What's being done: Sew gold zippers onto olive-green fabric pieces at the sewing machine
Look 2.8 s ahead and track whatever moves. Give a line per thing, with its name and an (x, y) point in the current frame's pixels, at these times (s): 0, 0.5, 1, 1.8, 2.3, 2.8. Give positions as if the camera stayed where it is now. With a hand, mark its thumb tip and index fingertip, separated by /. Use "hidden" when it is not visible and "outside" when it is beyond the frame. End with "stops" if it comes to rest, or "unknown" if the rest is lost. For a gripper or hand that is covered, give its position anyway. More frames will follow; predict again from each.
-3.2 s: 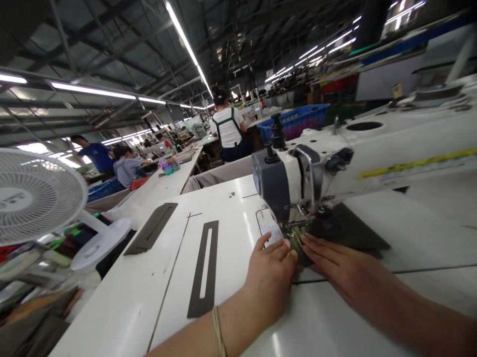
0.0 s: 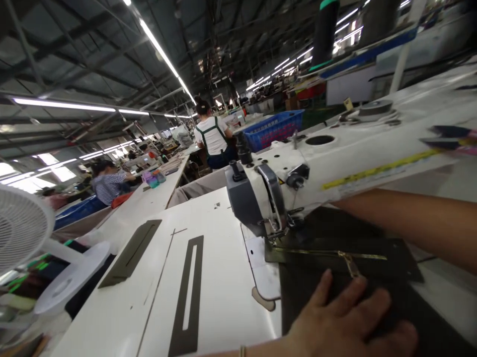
olive-green fabric panel with gold zipper: (350, 288) (355, 294) (352, 286) (349, 282) (346, 276) (343, 272)
left hand: outside/(410, 334) (278, 271)/(278, 261) (277, 261)/(281, 266) (277, 256)/(280, 260) (276, 253)/(278, 258) (274, 252)/(277, 258)

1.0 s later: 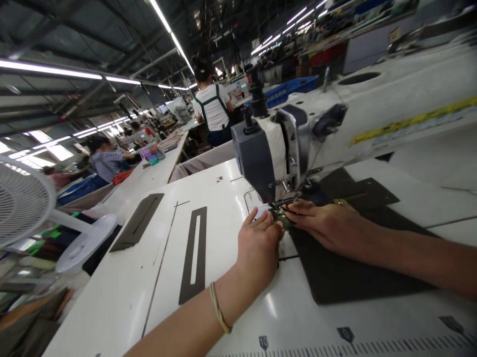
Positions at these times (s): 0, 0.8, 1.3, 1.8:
olive-green fabric panel with gold zipper: (356, 248) (353, 244) (351, 239) (348, 236)

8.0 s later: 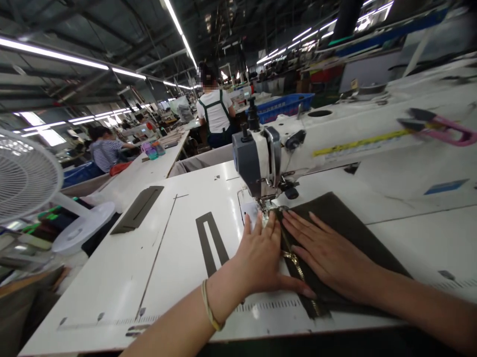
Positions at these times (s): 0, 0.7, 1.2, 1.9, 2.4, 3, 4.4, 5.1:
olive-green fabric panel with gold zipper: (337, 253) (334, 256) (329, 255) (333, 269) (325, 249) (329, 243) (314, 229) (316, 235)
olive slotted zipper facing strip: (212, 244) (217, 249) (240, 288) (288, 271) (280, 267) (265, 265) (285, 249) (284, 254)
left hand: (317, 298)/(283, 219) (267, 309)/(238, 238) (220, 342)/(240, 285) (274, 247)/(282, 238) (272, 239)/(277, 234) (264, 238)/(277, 224) (271, 225)/(273, 223) (269, 225)/(272, 221)
right hand: (295, 244)/(280, 219) (295, 248)/(283, 224) (296, 236)/(283, 219) (292, 253)/(272, 233) (289, 242)/(271, 222) (279, 240)/(272, 219) (289, 238)/(270, 218) (289, 235)/(273, 212)

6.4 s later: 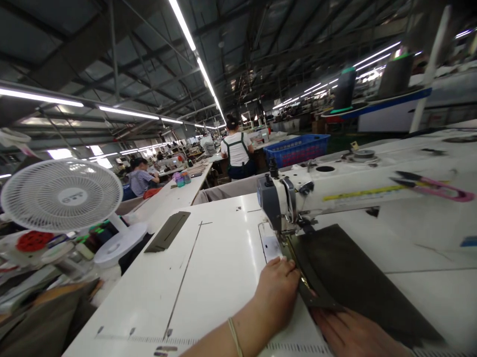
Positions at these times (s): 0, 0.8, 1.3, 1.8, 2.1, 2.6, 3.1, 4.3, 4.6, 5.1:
olive-green fabric panel with gold zipper: (347, 281) (335, 252) (331, 246) (323, 245) (322, 245) (322, 243) (323, 245) (331, 245) (329, 244) (331, 241)
olive slotted zipper facing strip: (304, 273) (299, 254) (294, 243) (293, 250) (293, 250) (293, 248) (300, 252) (302, 251) (294, 245) (295, 244)
left hand: (299, 285)/(302, 273) (295, 264)/(296, 260) (283, 263)/(291, 255) (285, 271)/(290, 262) (284, 270)/(289, 262) (285, 268)/(290, 260) (290, 270)/(299, 263) (291, 268)/(300, 262) (290, 269)/(298, 265) (291, 264)/(299, 265)
right hand: (329, 327)/(307, 311) (314, 284)/(293, 277) (308, 266)/(297, 272) (301, 246)/(296, 252) (303, 249)/(299, 255) (301, 251)/(295, 253) (304, 246)/(304, 249) (302, 244)/(299, 247) (309, 277)/(295, 269) (306, 264)/(299, 271)

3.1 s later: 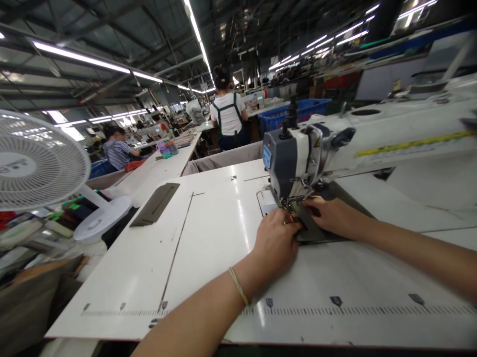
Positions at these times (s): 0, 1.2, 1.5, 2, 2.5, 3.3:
olive-green fabric panel with gold zipper: (329, 210) (339, 210) (339, 209) (342, 206) (333, 201) (327, 197)
olive slotted zipper facing strip: (302, 218) (304, 217) (298, 212) (300, 210) (295, 203) (293, 206)
left hand: (292, 237)/(301, 229) (292, 235)/(302, 229) (293, 236)/(301, 232) (294, 231)/(302, 232) (286, 224)/(292, 221) (284, 219)/(288, 220)
right hand: (306, 212)/(305, 216) (305, 211)/(300, 214) (315, 243)/(299, 236) (314, 231)/(303, 238) (305, 220)/(292, 224) (310, 214)/(302, 223)

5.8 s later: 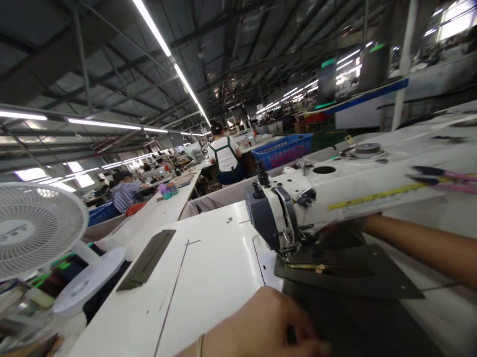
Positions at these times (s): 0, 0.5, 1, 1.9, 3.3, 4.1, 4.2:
olive-green fabric panel with gold zipper: (350, 307) (383, 315) (372, 315) (368, 311) (365, 301) (358, 295) (349, 309)
olive slotted zipper facing strip: (347, 270) (339, 263) (337, 261) (338, 251) (334, 243) (332, 244) (326, 260)
left hand: (324, 346)/(325, 352) outside/(411, 322) (292, 285)/(295, 277) (288, 278)/(289, 281) (285, 272)/(285, 275) (282, 267)/(284, 272) (283, 283)/(290, 283)

